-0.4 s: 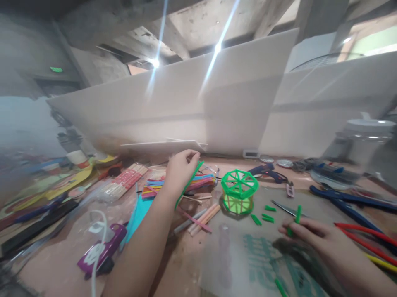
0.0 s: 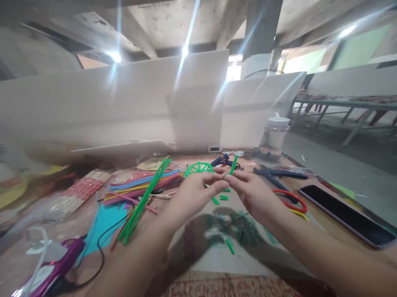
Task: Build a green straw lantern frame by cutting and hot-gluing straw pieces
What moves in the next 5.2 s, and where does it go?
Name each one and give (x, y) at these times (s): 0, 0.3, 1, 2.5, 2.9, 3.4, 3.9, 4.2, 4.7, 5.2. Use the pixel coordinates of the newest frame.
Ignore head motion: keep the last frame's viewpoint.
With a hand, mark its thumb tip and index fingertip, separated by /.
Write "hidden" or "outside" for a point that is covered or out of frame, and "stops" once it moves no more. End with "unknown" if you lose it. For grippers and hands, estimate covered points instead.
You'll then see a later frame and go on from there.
red and yellow handled scissors: (287, 200) (287, 200) (287, 200) (287, 200) (287, 200) (287, 200) (265, 202) (269, 195) (268, 216) (266, 220)
green straw length: (233, 167) (235, 172) (227, 169) (245, 179) (233, 176) (227, 174) (217, 164) (222, 172) (233, 186) (238, 191)
short green straw piece: hidden hidden (222, 184) hidden (224, 186) (221, 185) (210, 176) (214, 182) (225, 196) (229, 200)
left hand: (228, 182)/(230, 185) (232, 192)/(229, 199) (231, 192)/(230, 199) (234, 197)/(237, 198) (232, 191)/(232, 201) (230, 189)/(228, 198) (219, 182)/(217, 191) (222, 188)/(220, 198) (230, 202)/(229, 213) (235, 208)/(234, 218)
right hand: (221, 176)/(214, 176) (219, 179)/(216, 179) (221, 182)/(223, 190) (219, 185)/(227, 199) (226, 175)/(224, 183) (224, 180)/(225, 184) (276, 209)/(258, 194) (262, 204)/(260, 192) (261, 231)/(252, 213) (258, 235)/(252, 220)

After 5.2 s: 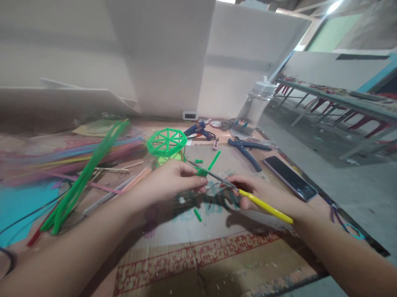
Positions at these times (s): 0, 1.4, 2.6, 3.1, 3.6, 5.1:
red and yellow handled scissors: (240, 192) (234, 171) (211, 156) stops
green straw length: (213, 162) (193, 160) stops
short green straw piece: (202, 172) (199, 181) hidden hidden hidden hidden
flat white boards: (71, 89) (71, 89) (71, 89) (57, 105) hidden (68, 112)
left hand: (208, 181)/(206, 191) (198, 184)/(195, 189) (75, 120)/(68, 115) (94, 122)/(87, 118) unknown
right hand: (230, 208)/(224, 191) (233, 175)/(232, 168) (206, 164)/(203, 169) unknown

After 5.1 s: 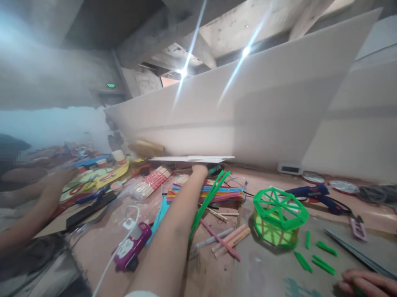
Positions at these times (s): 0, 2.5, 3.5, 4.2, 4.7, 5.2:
left hand: (212, 170)/(209, 165) (251, 161)/(255, 168) (366, 261)/(340, 269) (355, 254)/(335, 258) (343, 245)/(323, 249) (349, 264)/(324, 266)

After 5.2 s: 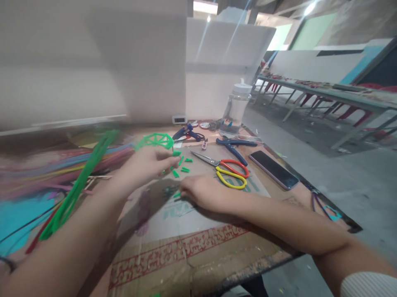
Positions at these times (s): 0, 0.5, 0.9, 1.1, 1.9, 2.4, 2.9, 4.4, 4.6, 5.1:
green straw length: (181, 162) (181, 162) (181, 162) (184, 162) (201, 165) (200, 173) (201, 173) (201, 168) (199, 171) (200, 172)
left hand: (181, 158)/(176, 168) (181, 176)/(176, 180) unknown
right hand: (182, 192)/(183, 193) (195, 164)/(194, 165) (190, 160)/(186, 162) (183, 161)/(179, 162) (198, 164)/(203, 164) (198, 170)/(203, 170) (199, 168)/(203, 168) (196, 171)/(202, 170) stops

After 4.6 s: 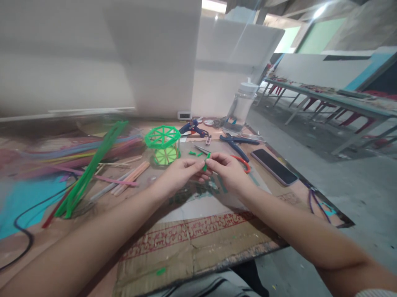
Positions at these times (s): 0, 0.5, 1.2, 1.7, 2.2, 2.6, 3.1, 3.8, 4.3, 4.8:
red and yellow handled scissors: (237, 163) (237, 163) (237, 163) (237, 163) (237, 163) (222, 161) (230, 162) (226, 168) (226, 168) (223, 163)
green straw length: (207, 161) (207, 162) (207, 162) (208, 160) (201, 153) (192, 145) (198, 155) (200, 155) (199, 155) hidden
left hand: (213, 164)/(210, 172) (213, 167)/(210, 175) (212, 167)/(209, 176) (212, 169)/(210, 177) (203, 161)/(202, 167) (195, 153)/(194, 159) (205, 161)/(201, 167) (200, 164)/(201, 167) (200, 163)/(201, 167) (201, 164)/(199, 172)
right hand: (203, 162)/(207, 162) (204, 161)/(208, 163) (204, 162)/(208, 163) (203, 163)/(207, 164) (226, 162)/(222, 153) (229, 168)/(220, 155) (223, 172)/(220, 158) (221, 180)/(216, 170) (228, 178)/(218, 173) (218, 173)/(219, 171)

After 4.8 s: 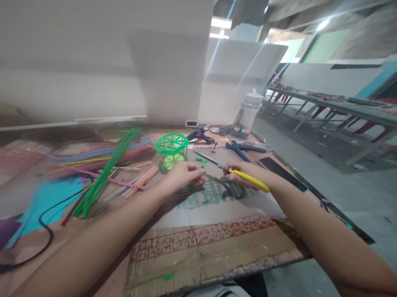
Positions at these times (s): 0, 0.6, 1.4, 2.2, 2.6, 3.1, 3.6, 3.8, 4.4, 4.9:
red and yellow handled scissors: (230, 170) (229, 164) (216, 152) stops
small glue bottle: (215, 148) (215, 148) (215, 148) (215, 148) (217, 146) (225, 142) (193, 152) (189, 152) (215, 144) (214, 145)
left hand: (208, 171)/(205, 178) (190, 173)/(187, 182) (174, 150)/(172, 158) (173, 152)/(171, 156) (176, 155)/(174, 157) (178, 153)/(175, 155) (179, 155)/(178, 157) (180, 156)/(179, 158) (174, 154)/(171, 157) (170, 153)/(170, 159)
right hand: (224, 180)/(225, 178) (233, 168)/(230, 161) (199, 142)/(202, 139) (218, 150)/(216, 147) (214, 148)/(215, 148) (221, 141)/(220, 140) (190, 153)/(184, 148) (191, 153)/(186, 152) (214, 148)/(209, 144) (209, 161)/(205, 160)

